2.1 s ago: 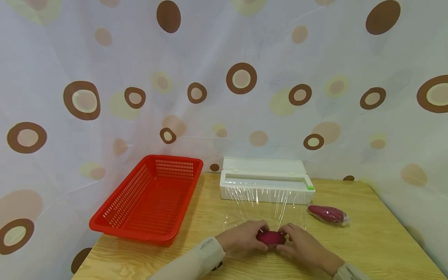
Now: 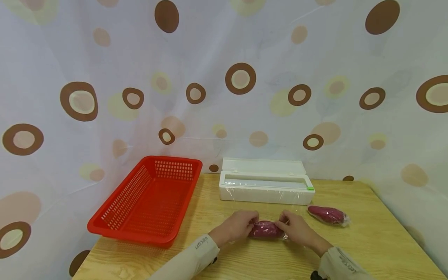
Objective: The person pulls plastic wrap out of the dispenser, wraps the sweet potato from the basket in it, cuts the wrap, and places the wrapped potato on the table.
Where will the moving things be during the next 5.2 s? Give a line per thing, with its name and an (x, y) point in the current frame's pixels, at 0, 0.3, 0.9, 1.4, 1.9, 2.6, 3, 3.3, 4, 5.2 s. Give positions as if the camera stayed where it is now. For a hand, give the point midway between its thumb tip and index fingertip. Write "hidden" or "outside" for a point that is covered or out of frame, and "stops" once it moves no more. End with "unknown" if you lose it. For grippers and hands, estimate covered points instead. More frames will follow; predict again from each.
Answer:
purple sweet potato: (265, 229) (265, 229) (267, 229) (268, 229) (266, 224) (269, 215) (268, 208) (267, 205) (268, 203) (268, 209)
clear plastic wrap sheet: (266, 215) (266, 213) (267, 213) (266, 212) (266, 210) (268, 205) (267, 203) (268, 202) (269, 201) (275, 207)
left hand: (259, 221) (259, 220) (261, 223) (260, 225) (260, 225) (261, 213) (261, 205) (260, 202) (261, 203) (262, 210)
right hand: (280, 220) (279, 218) (274, 219) (274, 223) (274, 219) (276, 208) (276, 204) (275, 202) (280, 200) (302, 198)

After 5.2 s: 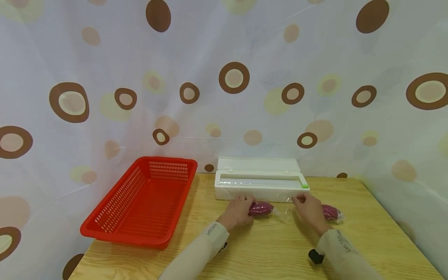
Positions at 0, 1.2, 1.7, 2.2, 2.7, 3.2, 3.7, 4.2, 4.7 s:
clear plastic wrap sheet: (270, 205) (282, 207) stops
left hand: (258, 209) (275, 188) (285, 185) (295, 184) (304, 184) (307, 185) (307, 185) (304, 185) (299, 185)
right hand: (296, 196) (302, 192) (305, 189) stops

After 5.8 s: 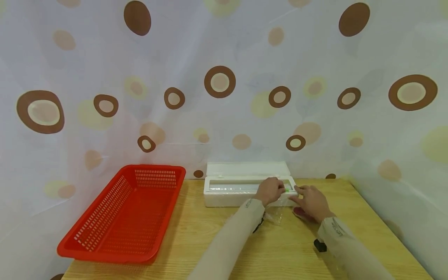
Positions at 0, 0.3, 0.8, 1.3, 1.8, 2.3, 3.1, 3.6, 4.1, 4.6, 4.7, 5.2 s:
clear plastic wrap sheet: (272, 214) (272, 214) (272, 214) (272, 214) (272, 214) (272, 214) (254, 209) (252, 210) (252, 212) (251, 213) (250, 213) (247, 211)
green slide cutter: (287, 187) (274, 190) (229, 187) (209, 188) stops
left hand: (287, 189) (275, 189) (232, 187) (213, 186) (213, 187) (213, 186) (243, 204) (250, 211) (248, 212) (247, 212) (247, 211) (246, 208)
right hand: (294, 189) (295, 189) (294, 188) (293, 188) (294, 188) (293, 189) (280, 202) (260, 208) (260, 209) (260, 209) (260, 209) (259, 205)

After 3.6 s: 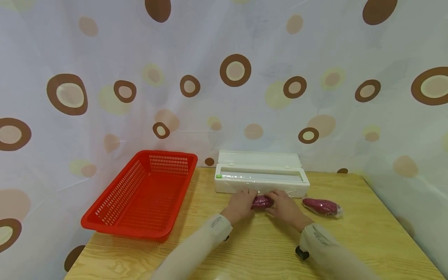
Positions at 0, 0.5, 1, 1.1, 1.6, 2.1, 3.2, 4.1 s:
right hand: (269, 199) (269, 200) (269, 200) (269, 200) (269, 196) (269, 192) (273, 190) (276, 187)

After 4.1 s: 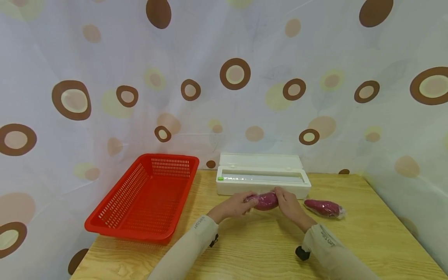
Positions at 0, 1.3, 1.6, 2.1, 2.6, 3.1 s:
purple sweet potato: (263, 201) (259, 200) (258, 201) (257, 205) (257, 208) (258, 212)
clear plastic wrap sheet: (263, 201) (259, 200) (258, 201) (257, 205) (257, 208) (258, 212)
left hand: (263, 197) (263, 198) (262, 199) (262, 202) (258, 207) (255, 208)
right hand: (278, 188) (274, 193) (270, 191) (267, 198) (267, 200) (270, 203)

